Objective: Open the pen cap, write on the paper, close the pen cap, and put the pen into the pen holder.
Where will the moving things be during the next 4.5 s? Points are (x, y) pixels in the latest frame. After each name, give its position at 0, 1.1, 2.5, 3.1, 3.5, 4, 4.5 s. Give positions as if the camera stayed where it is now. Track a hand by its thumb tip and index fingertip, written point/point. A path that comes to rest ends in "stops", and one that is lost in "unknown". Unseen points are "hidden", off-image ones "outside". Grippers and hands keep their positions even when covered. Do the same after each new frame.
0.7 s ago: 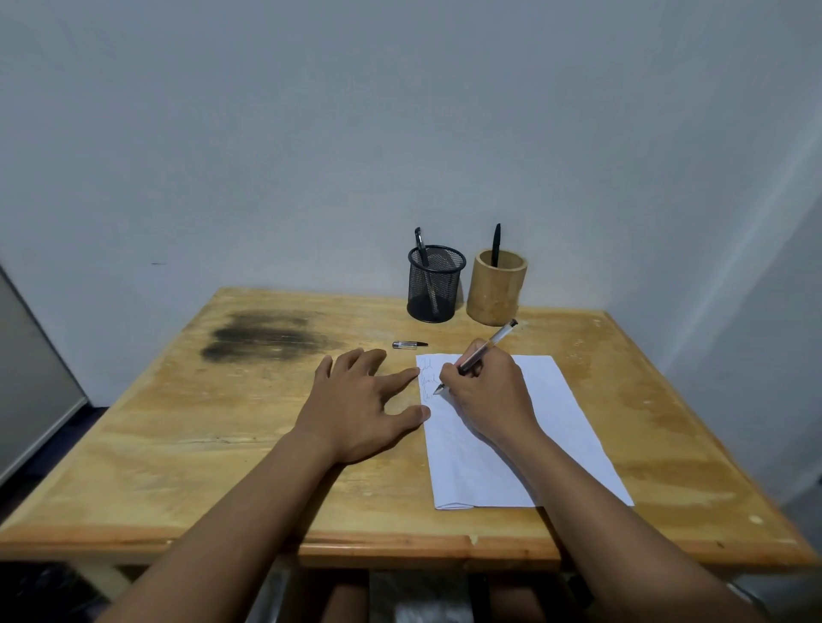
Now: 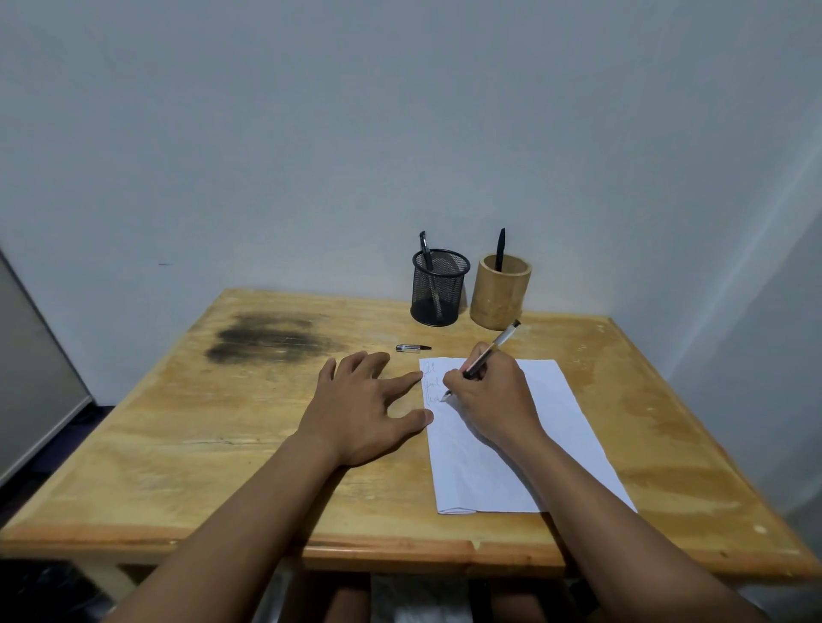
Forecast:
clear pen with black grip: (483, 358) (495, 327) (503, 323) (484, 298) (487, 233) (454, 232) (436, 266)
clear and black pen cap: (412, 348) (413, 340) (445, 322) (436, 286) (484, 190) (461, 196) (433, 239)
left hand: (427, 409)/(421, 367) (404, 339)/(410, 337) (442, 326)/(449, 315) (432, 283)/(439, 276) (429, 288)/(408, 262) (444, 305)/(427, 272) (444, 305)/(425, 270)
right hand: (449, 370)/(457, 377) (471, 322)/(470, 326) (475, 322)/(478, 324) (477, 304)/(475, 292) (490, 240)/(487, 236) (452, 236)/(453, 232) (462, 236)/(460, 230)

